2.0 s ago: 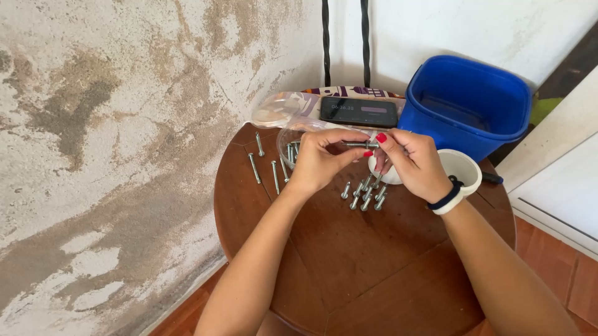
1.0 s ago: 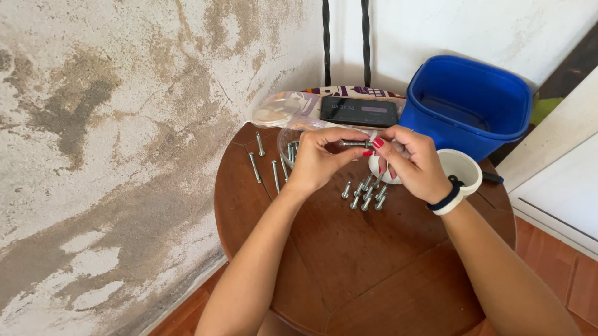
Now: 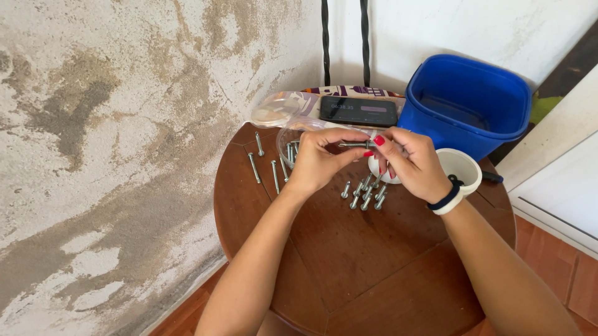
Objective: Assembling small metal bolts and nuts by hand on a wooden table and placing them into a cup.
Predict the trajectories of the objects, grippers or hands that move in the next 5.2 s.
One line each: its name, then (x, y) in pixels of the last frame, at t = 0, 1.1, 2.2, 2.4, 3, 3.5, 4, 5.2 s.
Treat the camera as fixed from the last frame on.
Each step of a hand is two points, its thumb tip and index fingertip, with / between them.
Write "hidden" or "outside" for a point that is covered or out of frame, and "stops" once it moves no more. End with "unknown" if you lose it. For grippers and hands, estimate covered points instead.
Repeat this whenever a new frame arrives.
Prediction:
silver bolt with black washer: (357, 144) (360, 148) (372, 141) (368, 144) (365, 138) (368, 142) stops
right hand: (377, 136)/(373, 153) (377, 139)/(377, 157) (371, 147)/(354, 138) (370, 152)/(352, 143) (365, 150)/(355, 147) (362, 157)/(366, 146) (365, 150)/(362, 142) (369, 150)/(361, 149)

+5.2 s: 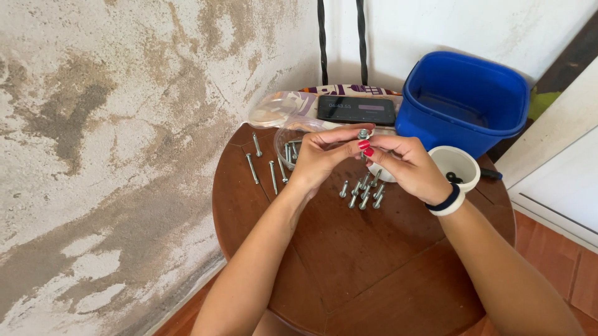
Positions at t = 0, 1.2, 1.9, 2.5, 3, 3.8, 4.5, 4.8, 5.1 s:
silver bolt with black washer: (363, 142) (360, 140) (359, 140) (358, 136) (361, 138) (463, 95) hidden hidden hidden
left hand: (366, 145)/(365, 130) (365, 142)/(363, 126) (365, 144)/(363, 127) (364, 142)/(361, 123) (368, 146)/(364, 128) (366, 168)/(367, 156) (356, 162)/(355, 152) stops
right hand: (365, 148)/(357, 148) (363, 152)/(356, 147) (359, 155)/(360, 148) (364, 150)/(361, 142) (362, 152)/(369, 143) (474, 95)/(469, 90) (444, 165)/(435, 172) (449, 172)/(442, 180) (449, 174)/(444, 181)

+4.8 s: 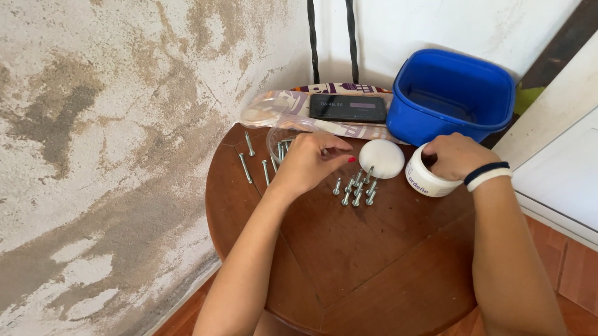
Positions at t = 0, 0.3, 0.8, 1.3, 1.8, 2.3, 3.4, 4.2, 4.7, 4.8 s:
silver bolt: (337, 187) (337, 187) (337, 187) (338, 188) (346, 163) (343, 170) (348, 144) (366, 130) stops
black washer: hidden hidden hidden (432, 161) (375, 132) (363, 152) (351, 120) (342, 121) (347, 124) (350, 126)
left hand: (350, 159)/(351, 150) (351, 157)/(353, 149) (349, 171)/(350, 165) (340, 180)/(341, 182) (360, 147)/(362, 131) (363, 155)/(366, 145) (354, 127)/(349, 111) (338, 126)/(340, 114) (346, 132)/(345, 116) (349, 134)/(347, 118)
right hand: (443, 168)/(436, 175) (443, 170)/(438, 177) (442, 171)/(439, 176) (439, 159)/(434, 165) (383, 132)/(381, 124) (371, 148)/(364, 144) (350, 158)/(341, 150) (379, 138)/(384, 127) (382, 134)/(386, 121) (382, 132)/(383, 120)

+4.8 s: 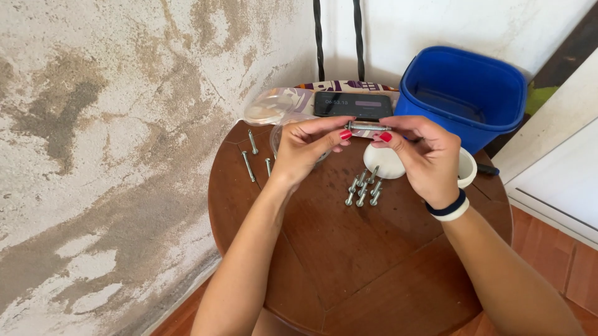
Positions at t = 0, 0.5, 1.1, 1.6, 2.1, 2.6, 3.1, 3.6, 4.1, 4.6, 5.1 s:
silver bolt: (369, 128) (367, 131) (366, 132) (366, 132) (366, 134) (367, 137) (364, 134) (367, 140) (362, 137) (363, 137) (366, 140)
black washer: (349, 126) (354, 128) (351, 130) (354, 133) (352, 134) (355, 138) (352, 133) (357, 140) (352, 137) (353, 137) (358, 140)
left hand: (349, 134)/(347, 118) (354, 137)/(352, 119) (352, 137)/(350, 120) (360, 143)/(355, 123) (359, 144)/(354, 124) (358, 149)/(356, 128) (357, 142)/(354, 123) (359, 149)/(358, 129) (356, 147)/(353, 126) (356, 145)/(353, 127) (360, 151)/(358, 130)
right hand: (382, 132)/(384, 119) (393, 122)/(379, 117) (386, 130)/(377, 138) (387, 129)/(378, 133) (379, 136)/(379, 121) (390, 131)/(382, 140) (377, 139)/(376, 124) (384, 125)/(380, 158) (377, 139)/(373, 136) (375, 143)/(378, 116) (382, 132)/(378, 151)

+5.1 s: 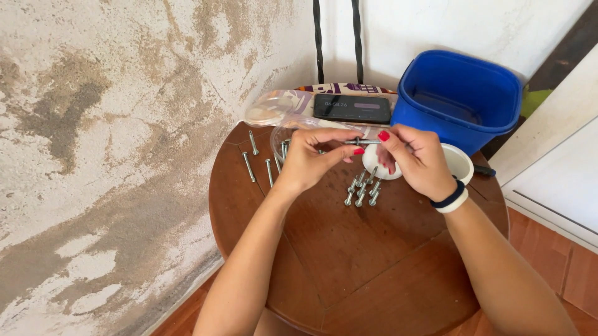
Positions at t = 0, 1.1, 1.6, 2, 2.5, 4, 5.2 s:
right hand: (382, 133)/(378, 151) (381, 132)/(371, 149) (379, 138)/(374, 137) (379, 137)/(370, 127) (373, 142)/(371, 130) (373, 141)/(374, 127) (376, 134)/(375, 165)

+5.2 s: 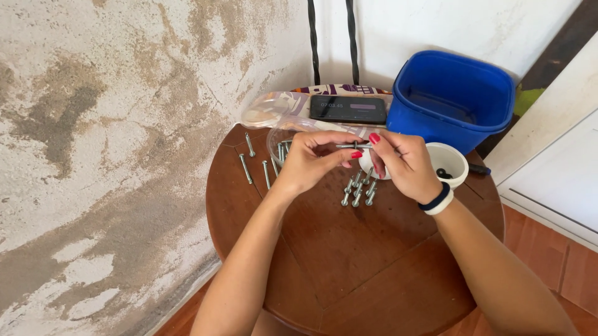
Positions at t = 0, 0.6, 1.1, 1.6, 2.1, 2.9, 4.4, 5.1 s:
left hand: (361, 153)/(359, 134) (356, 147)/(355, 130) (355, 147)/(352, 131) (359, 153)/(358, 135) (354, 148)/(354, 133) (354, 148)/(353, 132) (357, 152)/(355, 136) (361, 167)/(362, 148)
right hand: (371, 134)/(371, 165) (369, 142)/(370, 134) (362, 148)/(365, 131) (367, 140)/(364, 151) (366, 149)/(366, 136) (367, 146)/(367, 133) (366, 146)/(363, 139) (367, 137)/(383, 175)

